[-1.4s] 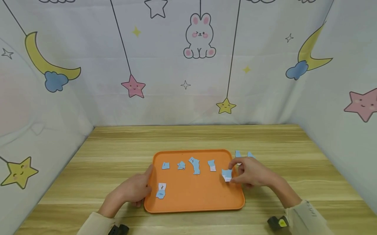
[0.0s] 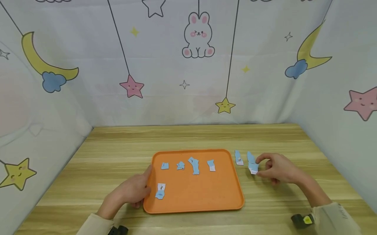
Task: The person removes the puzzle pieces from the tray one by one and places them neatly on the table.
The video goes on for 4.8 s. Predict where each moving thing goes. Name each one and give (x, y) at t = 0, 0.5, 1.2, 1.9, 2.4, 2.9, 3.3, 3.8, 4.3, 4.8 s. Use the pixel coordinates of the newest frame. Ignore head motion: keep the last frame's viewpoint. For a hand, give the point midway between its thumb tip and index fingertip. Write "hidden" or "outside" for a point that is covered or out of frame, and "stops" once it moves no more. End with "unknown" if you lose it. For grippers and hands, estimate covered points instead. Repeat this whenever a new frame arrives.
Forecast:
short blue and white puzzle piece: (253, 168) (260, 165) (266, 160) (265, 158) stops
right hand: (251, 169) (258, 165) (262, 161) (261, 158) (260, 156) (257, 151) (251, 152) (242, 155) (230, 158) (216, 162)

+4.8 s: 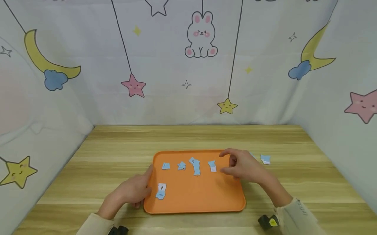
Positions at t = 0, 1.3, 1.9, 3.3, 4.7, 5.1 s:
white and blue puzzle piece with black mark: (161, 191) (161, 191) (161, 191) (161, 191) (166, 189) (173, 187)
right hand: (217, 163) (183, 180) (172, 189) (162, 191) (166, 189) (171, 187)

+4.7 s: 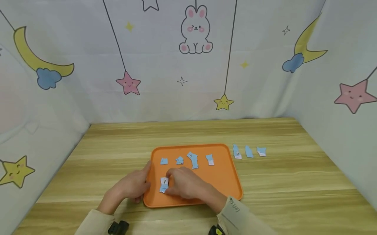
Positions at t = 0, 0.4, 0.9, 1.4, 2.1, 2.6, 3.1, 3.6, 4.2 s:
white and blue puzzle piece with black mark: (164, 185) (170, 183) (177, 181) (188, 178) (197, 177) (202, 176) (207, 174) (214, 171) (220, 171)
right hand: (164, 185) (169, 182) (176, 180) (187, 177) (195, 176) (200, 176) (206, 173) (212, 171) (219, 170)

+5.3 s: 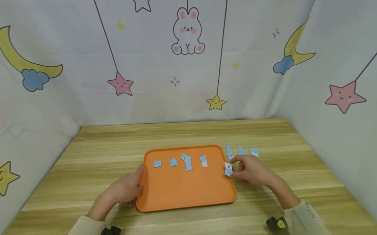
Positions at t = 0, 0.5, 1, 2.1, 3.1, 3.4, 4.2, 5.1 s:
white and blue puzzle piece with black mark: (229, 170) (241, 169) (251, 168) (264, 160) (267, 154) stops
right hand: (225, 169) (237, 169) (247, 167) (261, 160) (264, 154) stops

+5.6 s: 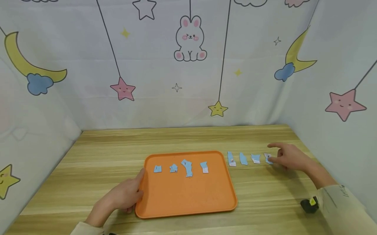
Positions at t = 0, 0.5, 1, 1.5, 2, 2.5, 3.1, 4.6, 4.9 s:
right hand: (262, 152) (256, 150) (246, 153) (229, 160) (214, 162) (205, 166) (202, 167) (203, 167) (205, 166)

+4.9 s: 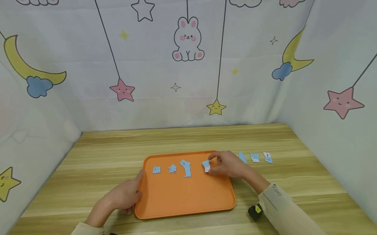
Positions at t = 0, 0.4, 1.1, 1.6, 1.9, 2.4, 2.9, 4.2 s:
narrow blue puzzle piece with white end: (207, 166) (211, 165) (225, 165) (233, 169) (235, 174) (236, 178) (236, 180) hidden
right hand: (205, 166) (209, 165) (224, 165) (232, 168) (233, 172) (233, 176) (225, 168) (188, 168)

